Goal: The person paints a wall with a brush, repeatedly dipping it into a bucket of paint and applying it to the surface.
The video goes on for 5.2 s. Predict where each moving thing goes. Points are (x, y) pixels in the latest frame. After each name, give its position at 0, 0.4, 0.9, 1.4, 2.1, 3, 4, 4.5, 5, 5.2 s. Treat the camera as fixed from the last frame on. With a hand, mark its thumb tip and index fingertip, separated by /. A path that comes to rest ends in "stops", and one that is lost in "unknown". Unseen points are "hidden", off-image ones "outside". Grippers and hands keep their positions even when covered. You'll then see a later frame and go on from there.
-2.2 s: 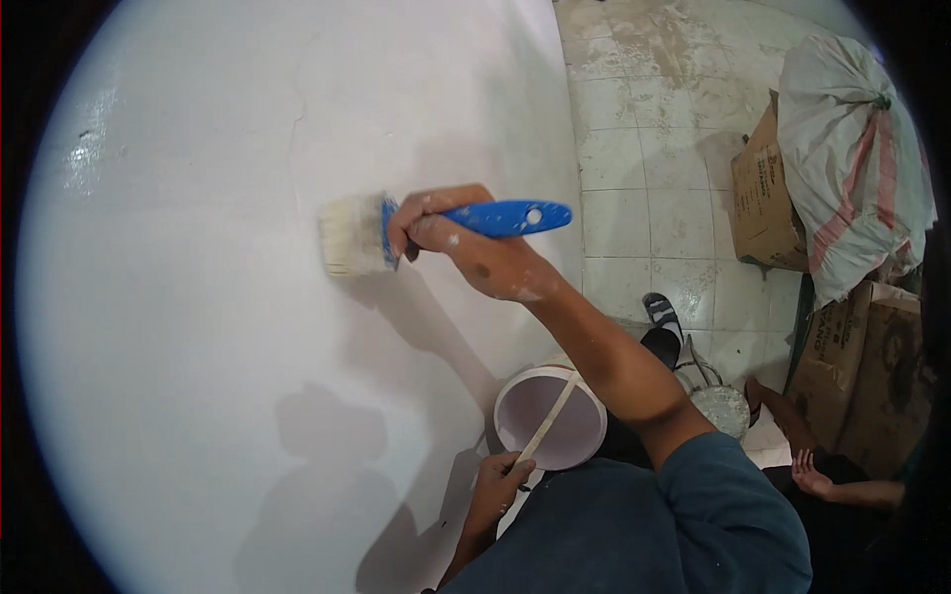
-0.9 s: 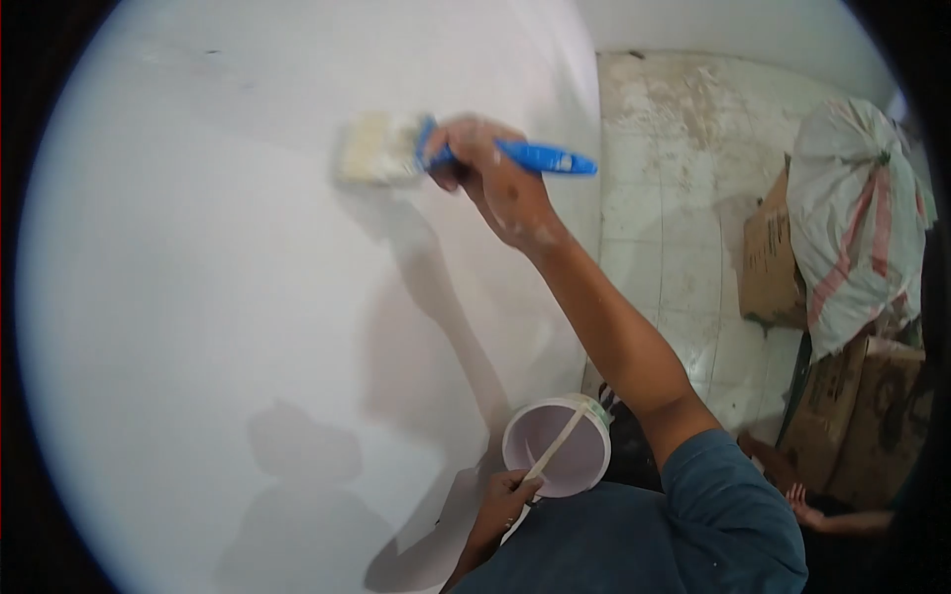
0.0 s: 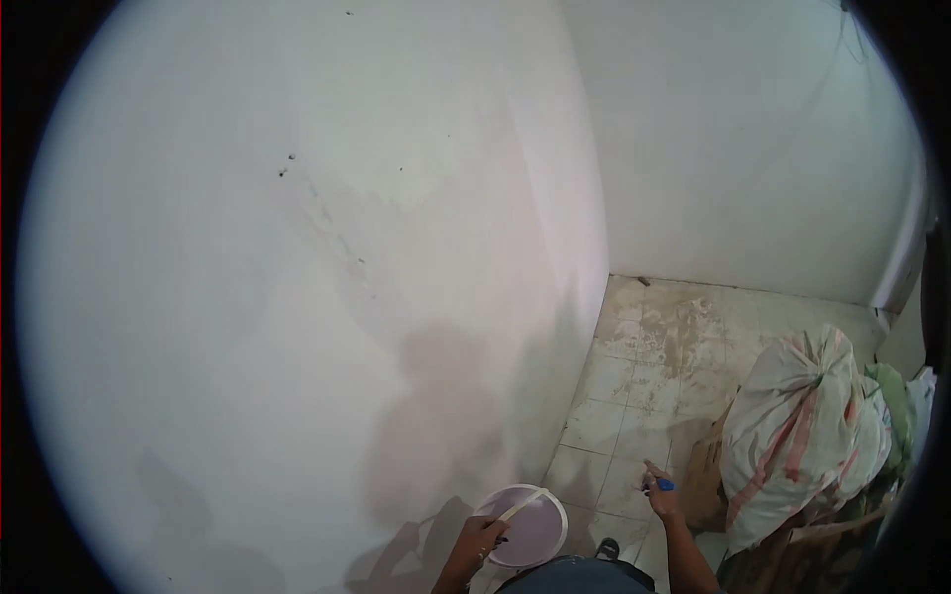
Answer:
paintbrush with blue handle: (654, 484) (654, 387) (630, 274) (609, 256) (625, 275) (600, 278) (633, 244) (635, 222) (633, 206) (633, 208)
small white paint bucket: (520, 524) (571, 436) (560, 329) (603, 295) (634, 280) (625, 230) (623, 213) (635, 190) (651, 165) (651, 169)
left hand: (510, 520)/(512, 529) (551, 428)/(550, 443) (564, 324)/(564, 338) (610, 269)/(582, 260) (628, 260)/(620, 268) (593, 267)/(589, 275) (627, 235)/(624, 244) (635, 217)/(631, 221) (636, 204)/(633, 208) (631, 206)/(629, 208)
right hand: (651, 471)/(647, 462) (658, 371)/(647, 379) (628, 272)/(620, 268) (602, 258)/(596, 254) (630, 265)/(613, 264) (614, 224)/(627, 228) (602, 208)/(614, 213) (622, 189)/(625, 191) (640, 160)/(644, 164) (639, 164)/(644, 168)

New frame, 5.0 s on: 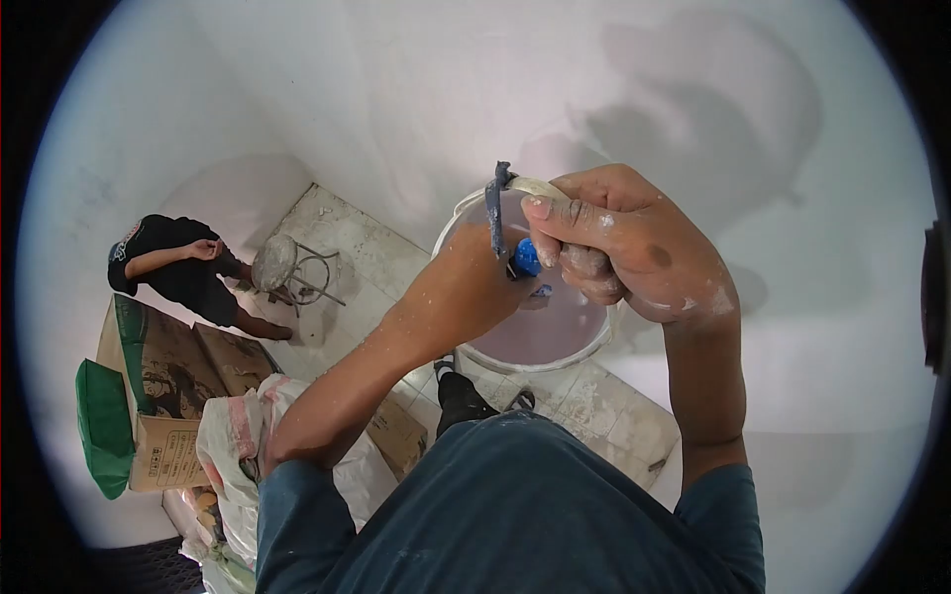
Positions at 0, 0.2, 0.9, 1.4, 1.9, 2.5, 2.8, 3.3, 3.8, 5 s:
paintbrush with blue handle: (529, 270) (534, 277) (530, 290) (437, 292) (445, 288) (529, 285) (521, 290) (513, 307) (504, 327) (458, 256)
small white paint bucket: (530, 285) (540, 302) (530, 319) (562, 298) (534, 291) (499, 300) (485, 317) (503, 338) (533, 335) (520, 288)
left hand: (534, 284)/(524, 269) (545, 277)/(535, 266) (545, 290)/(542, 283) (400, 308)/(398, 296) (418, 297)/(415, 291) (516, 291)/(518, 288) (530, 294)/(539, 289) (543, 306)/(550, 304) (498, 337)/(499, 325) (435, 250)/(450, 250)
right hand: (526, 211)/(557, 269) (535, 222)/(563, 281) (535, 255)/(555, 313) (579, 231)/(599, 281) (562, 232)/(581, 279) (518, 248)/(547, 315) (505, 269)/(534, 333) (511, 288)/(541, 347) (554, 278)/(570, 331) (577, 256)/(582, 291)

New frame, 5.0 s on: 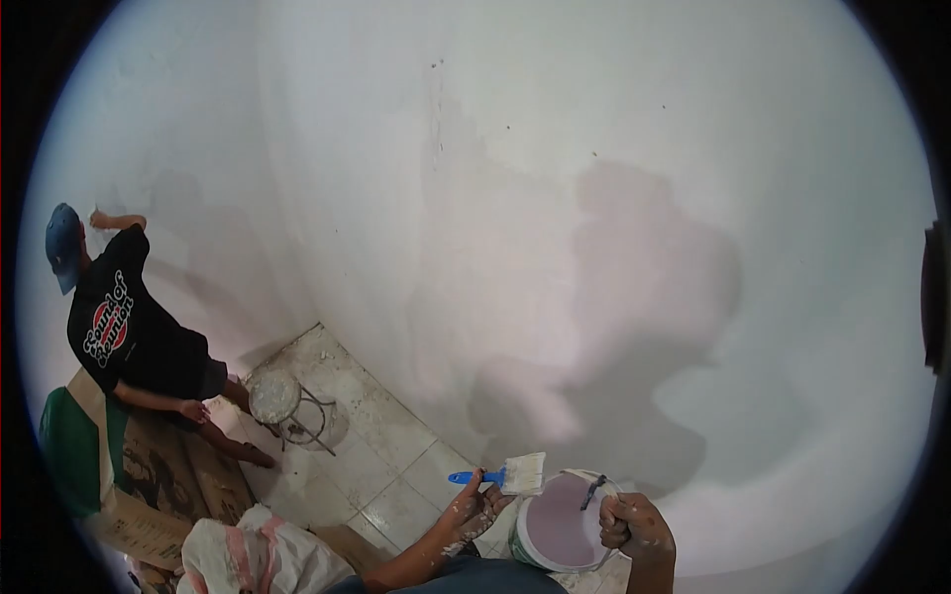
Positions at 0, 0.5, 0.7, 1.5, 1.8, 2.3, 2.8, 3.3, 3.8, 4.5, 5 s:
paintbrush with blue handle: (498, 477) (402, 289) (374, 190) (412, 146) (441, 6) outside (410, 27) (393, 128) (434, 161) (441, 151) (446, 191)
small white paint bucket: (566, 521) (523, 474) (503, 476) (430, 429) (397, 409) (405, 435) (430, 457) (417, 465) stops
left hand: (478, 470)/(490, 470) (402, 288)/(399, 272) (385, 186)/(377, 164) (421, 127)/(431, 130) (438, 17)/(447, 13) (407, 7)/(408, 5) (414, 44)/(417, 38) (399, 127)/(403, 127) (433, 155)/(441, 156) (444, 151)/(448, 154) (446, 187)/(453, 188)
right hand: (611, 499)/(613, 522) (556, 469)/(544, 489) (527, 469)/(511, 480) (438, 426)/(437, 430) (408, 407)/(404, 414) (413, 428)/(407, 432) (444, 449)/(435, 449) (440, 454)/(429, 456) stops

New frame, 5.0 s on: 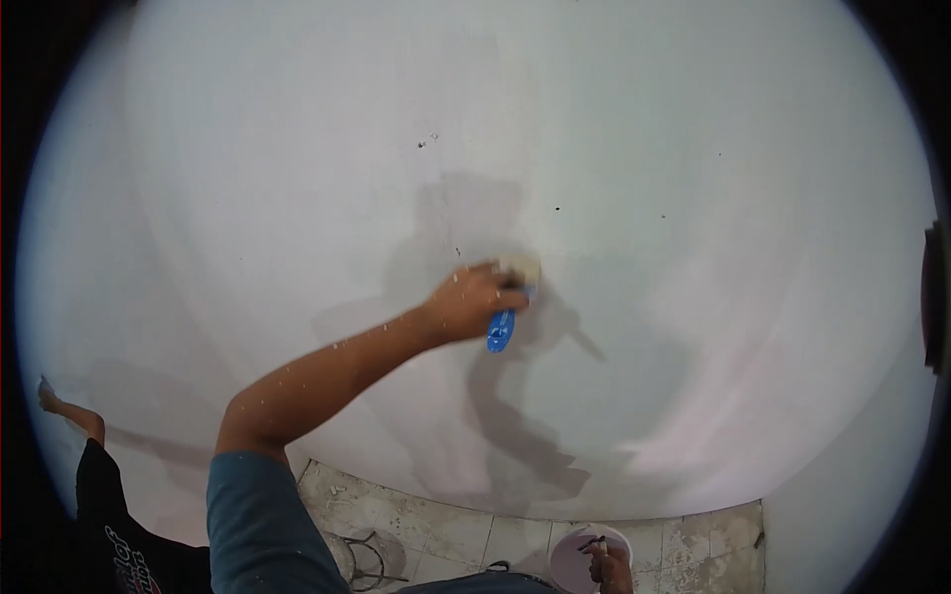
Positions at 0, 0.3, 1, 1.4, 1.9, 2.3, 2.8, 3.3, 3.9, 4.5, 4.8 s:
paintbrush with blue handle: (508, 301) (511, 104) (440, 47) (513, 296) (524, 297) (495, 209) (477, 324) (479, 256) (480, 166) (461, 178) (485, 221)
small white paint bucket: (590, 561) (584, 556) (577, 552) (580, 546) (580, 546) (589, 549) (591, 548) (588, 547) (579, 551) (541, 532) (532, 521)
left hand: (504, 296)/(517, 296) (519, 115)/(521, 110) (461, 86)/(473, 69) (532, 306)/(537, 302) (539, 292)/(541, 289) (490, 219)/(502, 213) (486, 320)/(494, 319) (486, 247)/(489, 243) (476, 160)/(486, 160) (476, 187)/(490, 184) (481, 216)/(499, 214)
right hand: (603, 543)/(588, 548) (597, 535)/(584, 542) (577, 534)/(570, 541) (582, 534)/(577, 538) (583, 533)/(578, 540) (595, 536)/(590, 543) (596, 534)/(592, 541) (592, 537)/(588, 544) (582, 537)/(576, 542) (544, 518)/(540, 524) (534, 512)/(530, 517)

